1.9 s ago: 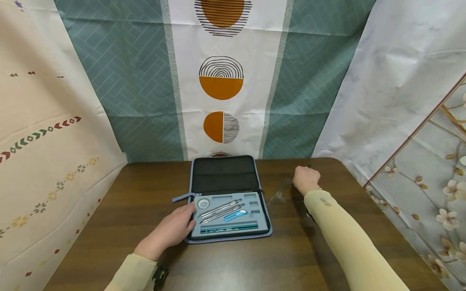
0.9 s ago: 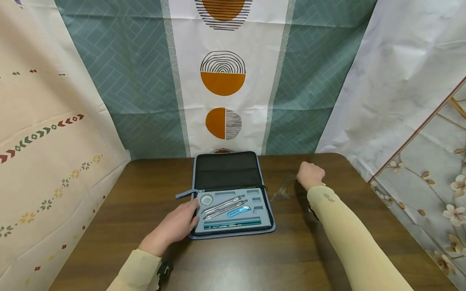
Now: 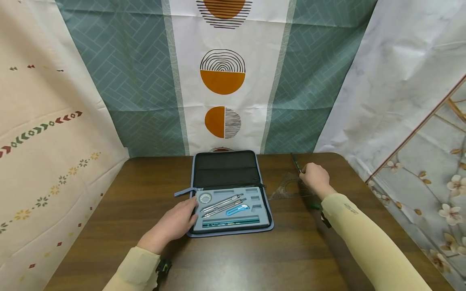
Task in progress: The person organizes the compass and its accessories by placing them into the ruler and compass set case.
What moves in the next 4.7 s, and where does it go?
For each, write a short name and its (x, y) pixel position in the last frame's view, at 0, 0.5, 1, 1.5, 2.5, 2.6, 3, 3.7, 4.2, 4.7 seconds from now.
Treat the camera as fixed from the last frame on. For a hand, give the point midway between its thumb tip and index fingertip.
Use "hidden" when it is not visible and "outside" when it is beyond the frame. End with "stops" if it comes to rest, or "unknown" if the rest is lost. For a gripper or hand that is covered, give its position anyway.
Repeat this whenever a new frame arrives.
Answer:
green pencil: (298, 166) (288, 167) (275, 170) (255, 182) (229, 216) stops
right hand: (301, 176) (295, 175) (285, 179) (269, 189) (243, 216) (241, 217) (239, 220) (241, 220) (242, 218) (269, 192)

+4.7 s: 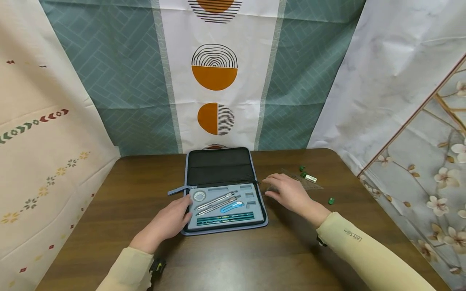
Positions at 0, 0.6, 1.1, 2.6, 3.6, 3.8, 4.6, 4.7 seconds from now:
long green lead case: (307, 201) (307, 201) (306, 199) (241, 187) (222, 189) stops
right hand: (263, 189) (300, 184) (304, 200) (242, 190) (222, 189) stops

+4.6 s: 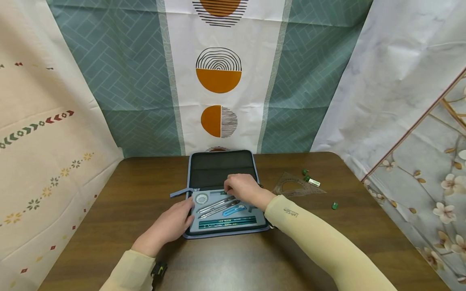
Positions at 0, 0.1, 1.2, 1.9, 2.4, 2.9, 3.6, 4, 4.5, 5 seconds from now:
short green plastic piece: (335, 205) (335, 205) (335, 205) (335, 205) (335, 205) (335, 205) (338, 207) (336, 206) (328, 202) (309, 194)
right hand: (225, 193) (225, 193) (286, 171) (307, 174) (317, 179) (323, 193) (340, 210) (338, 209) (327, 205) (307, 196)

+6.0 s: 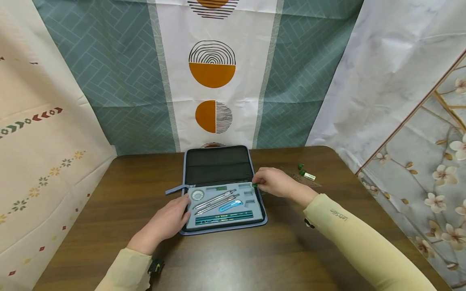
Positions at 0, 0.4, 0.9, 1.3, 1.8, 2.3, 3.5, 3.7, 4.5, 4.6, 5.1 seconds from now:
short green plastic piece: (254, 185) (238, 187) (225, 188) (216, 189) (211, 189) stops
right hand: (254, 186) (238, 187) (223, 188) (215, 189) (210, 190) (209, 191) (230, 177) (243, 172) (296, 166) (299, 167) (300, 172)

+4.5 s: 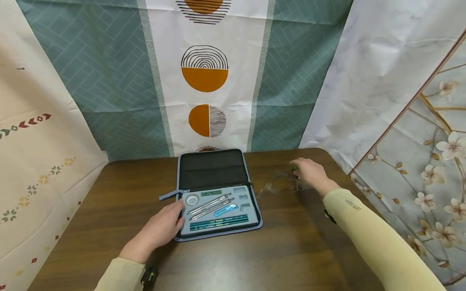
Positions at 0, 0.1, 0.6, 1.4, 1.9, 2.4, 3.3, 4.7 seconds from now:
dark green pencil sharpener: (296, 174) (296, 174) (296, 174) (294, 169) (284, 170) (274, 174) (264, 180) (242, 196)
right hand: (290, 169) (294, 169) (294, 174) (291, 171) (281, 170) (270, 176) (263, 181) (242, 198)

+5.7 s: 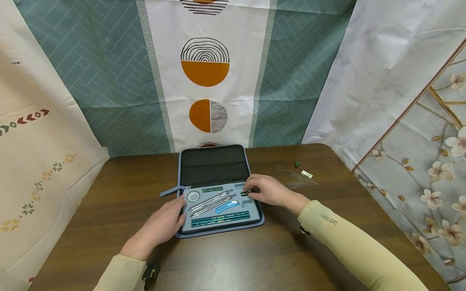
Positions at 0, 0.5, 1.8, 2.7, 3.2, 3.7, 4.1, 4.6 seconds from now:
right hand: (244, 194) (264, 179) (293, 162) stops

